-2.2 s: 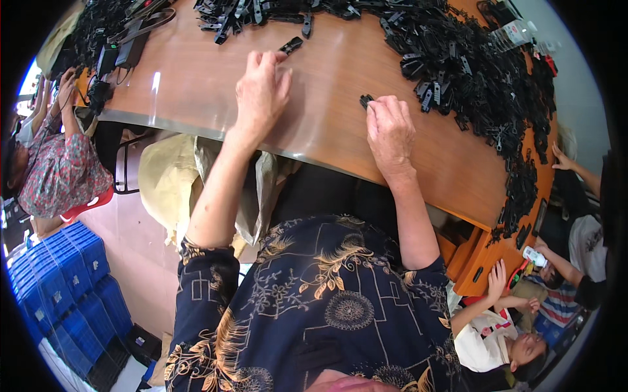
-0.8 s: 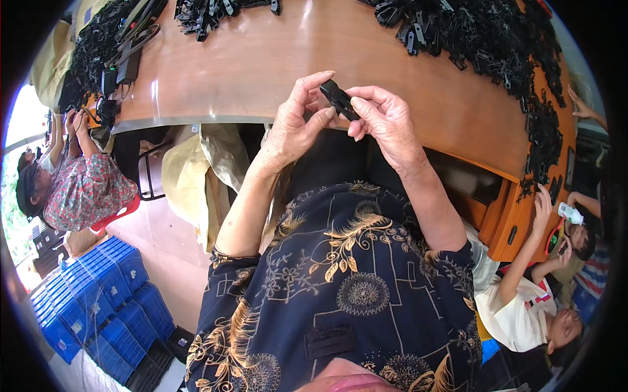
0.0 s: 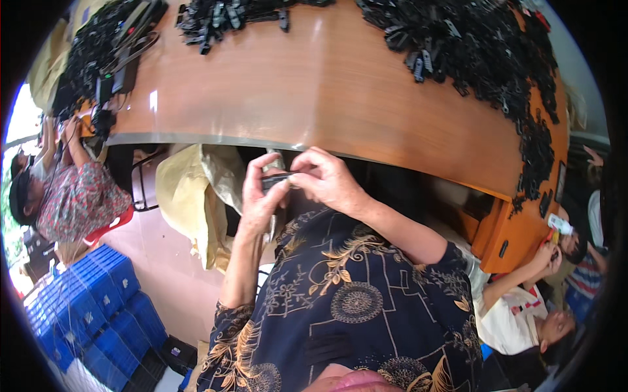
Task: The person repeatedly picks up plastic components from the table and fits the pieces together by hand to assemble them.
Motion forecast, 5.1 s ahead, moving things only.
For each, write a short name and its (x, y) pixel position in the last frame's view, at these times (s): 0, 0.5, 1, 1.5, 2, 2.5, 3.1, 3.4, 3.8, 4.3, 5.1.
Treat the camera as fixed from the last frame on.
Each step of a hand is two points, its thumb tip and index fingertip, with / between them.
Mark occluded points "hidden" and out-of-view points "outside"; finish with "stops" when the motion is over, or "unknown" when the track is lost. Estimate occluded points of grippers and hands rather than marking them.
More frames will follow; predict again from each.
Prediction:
black plastic clip lever: (274, 180) (237, 175) hidden hidden hidden hidden hidden hidden hidden hidden hidden
black plastic clip base: (286, 179) (237, 178) hidden hidden hidden hidden hidden hidden hidden hidden hidden
small black plastic insert: hidden hidden (430, 93) (423, 100) (395, 90) (386, 102) (369, 106) (359, 98) (356, 97) (355, 121) (357, 137)
black plastic oval frame: hidden hidden hidden (397, 79) (390, 91) (374, 99) (373, 109) (367, 101) (362, 100) (362, 125) (360, 137)
black plastic clip lever: (284, 20) (284, 20) (284, 20) (284, 20) (284, 20) (284, 20) (284, 20) (284, 20) (309, 38) (332, 113) (349, 136)
left hand: (289, 181)/(275, 155) (247, 175)/(242, 164) (376, 97)/(378, 87) (388, 82)/(387, 73) (390, 100)/(388, 88) (375, 106)/(372, 104) (367, 111)/(361, 101) (323, 47)/(309, 45) (302, 48)/(295, 38) (331, 127)/(322, 108) (363, 143)/(354, 113)
right hand: (293, 178)/(295, 171) (366, 115)/(376, 106) (436, 99)/(439, 87) (422, 106)/(426, 104) (396, 93)/(398, 95) (390, 104)/(389, 103) (379, 105)/(375, 100) (369, 105)/(365, 91) (366, 103)/(362, 94) (369, 122)/(361, 114) (368, 141)/(365, 132)

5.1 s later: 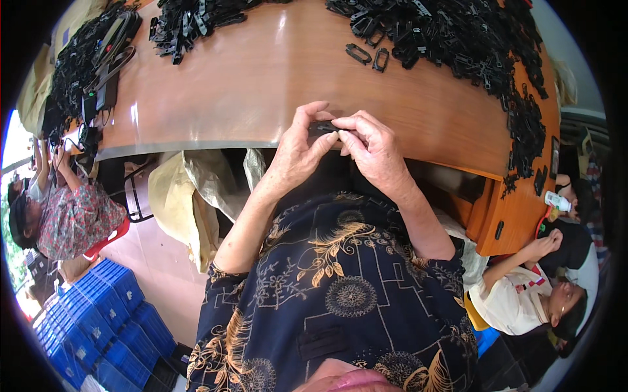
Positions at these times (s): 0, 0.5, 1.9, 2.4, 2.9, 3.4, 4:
small black plastic insert: (329, 128) (347, 109) hidden hidden hidden hidden hidden
black plastic oval frame: (332, 128) (351, 110) hidden hidden hidden hidden hidden
black plastic clip lever: (320, 128) (336, 106) hidden hidden hidden hidden hidden
black plastic oval frame: (358, 54) (358, 54) (311, 97) (311, 110) (309, 111) (311, 112) (327, 104)
small black plastic insert: hidden hidden (383, 74) (328, 101) (322, 106) (319, 110) (322, 105)
left hand: (336, 134)/(324, 105) (353, 103)/(343, 85) (308, 107)/(306, 89) (318, 117)/(313, 99) (308, 111)/(322, 104) (324, 122)/(320, 109) (257, 55)/(253, 46)
right hand: (340, 132)/(336, 123) (359, 112)/(361, 105) (378, 83)/(377, 79) (337, 108)/(335, 102) (331, 112)/(327, 107) (329, 115)/(325, 111) (334, 112)/(328, 97)

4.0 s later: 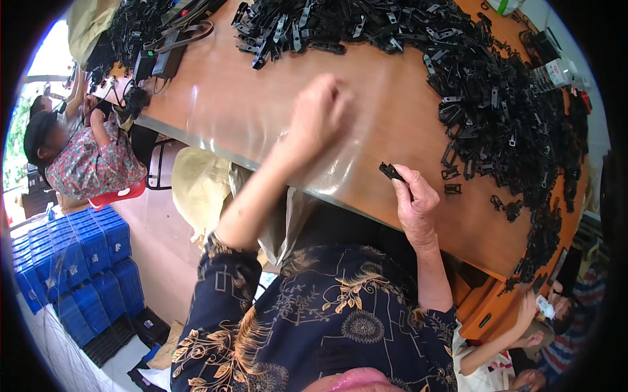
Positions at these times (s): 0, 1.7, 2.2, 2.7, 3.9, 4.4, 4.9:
black plastic oval frame: (394, 174) (372, 205) (350, 218) (254, 188) hidden hidden hidden
small black plastic insert: (389, 171) (369, 203) (345, 218) (253, 189) hidden hidden hidden
black plastic clip lever: (329, 47) (366, 210) (343, 226) (252, 191) hidden hidden hidden
small black plastic insert: (452, 188) (452, 188) (452, 188) (454, 185) (414, 194) (393, 195) (389, 176)
black plastic oval frame: (449, 155) (449, 155) (449, 155) (449, 155) (410, 183) (391, 193) (392, 177)
left hand: (345, 96)/(344, 84) (367, 213)/(363, 197) (351, 226)/(352, 218) (258, 193)/(254, 189) (401, 169)/(411, 171) (390, 173)/(402, 184) (388, 180)/(395, 170)
right hand: (395, 181)/(397, 168) (381, 214)/(382, 207) (355, 220)/(358, 206) (453, 188)/(455, 182) (427, 202)/(424, 196) (406, 205)/(404, 198) (403, 186)/(401, 177)

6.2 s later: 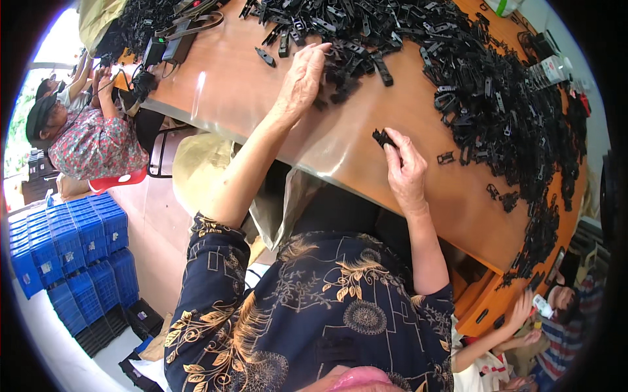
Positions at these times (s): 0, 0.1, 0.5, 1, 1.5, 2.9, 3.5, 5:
small black plastic insert: (381, 137) (383, 136) (384, 140) (378, 166) (376, 171) (390, 172) (383, 165) hidden
black plastic oval frame: (387, 141) (389, 140) (390, 143) (383, 170) (380, 175) (392, 173) (385, 166) hidden
black plastic clip lever: hidden (313, 100) (317, 97) (359, 151) (363, 160) (373, 168) (367, 162) hidden
black plastic clip lever: (343, 92) (360, 104) (366, 106) stops
black plastic clip lever: (383, 71) (398, 79) stops
left hand: (319, 52)/(325, 45) (300, 57)/(309, 51) (299, 100)/(302, 85) (348, 157)/(352, 143) (353, 165)/(361, 150) (391, 179)/(385, 149) (385, 173)/(382, 145) (443, 154)/(439, 141)
right hand: (389, 145)/(389, 131) (390, 144)/(390, 131) (391, 144)/(391, 134) (388, 166)/(382, 157) (384, 172)/(380, 161) (398, 174)/(397, 164) (389, 165)/(389, 164) (458, 171)/(458, 164)

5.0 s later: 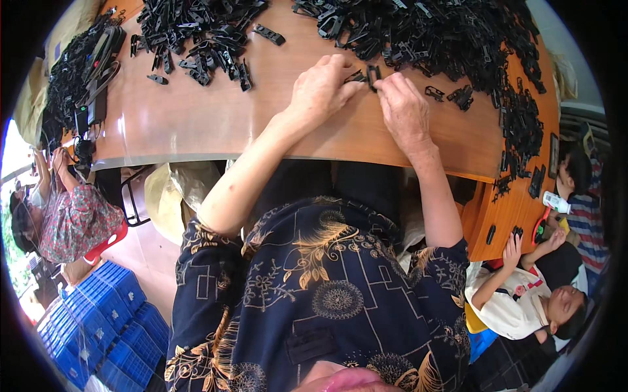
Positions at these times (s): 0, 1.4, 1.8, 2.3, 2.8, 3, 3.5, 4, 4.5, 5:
small black plastic insert: (357, 77) (359, 108) (334, 126) (312, 127) (308, 123) (307, 120) (289, 112) (283, 138) (279, 146) (274, 151)
black plastic oval frame: (374, 77) (369, 109) (334, 130) (308, 134) (305, 125) (310, 121) (293, 120) (285, 144) (280, 150) (272, 153)
black plastic clip lever: (244, 75) (244, 75) (244, 75) (244, 75) (244, 75) (248, 75) (273, 98) (274, 131) (271, 143) (269, 151)
left hand: (355, 81)/(345, 70) (356, 119)/(351, 105) (337, 137)/(334, 118) (318, 136)/(314, 114) (304, 119)/(302, 119) (255, 96)/(254, 80) (272, 107)/(272, 84) (275, 141)/(280, 118) (271, 147)/(277, 126) (280, 157)/(282, 136)
right hand: (384, 92)/(380, 84) (380, 105)/(379, 100) (353, 119)/(347, 114) (336, 122)/(325, 118) (319, 131)/(311, 115) (322, 126)/(316, 113) (304, 114)/(299, 106) (298, 135)/(293, 128) (295, 143)/(288, 135) (291, 149)/(287, 143)

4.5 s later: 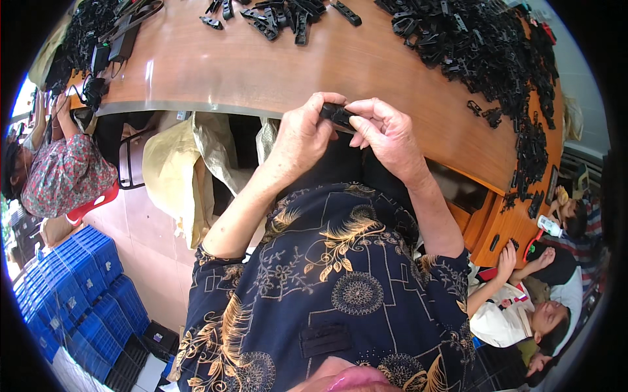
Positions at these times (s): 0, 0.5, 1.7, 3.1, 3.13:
small black plastic insert: (474, 108) (474, 108) hidden (433, 88) (432, 88)
left hand: (328, 118)/(339, 99) (333, 130)/(336, 111) (237, 129)/(237, 118) (341, 47)/(340, 41) (341, 47)/(340, 40)
right hand: (355, 119)/(348, 111) (348, 125)/(345, 119) (459, 115)/(458, 101) (431, 101)/(435, 97) (429, 102)/(433, 98)

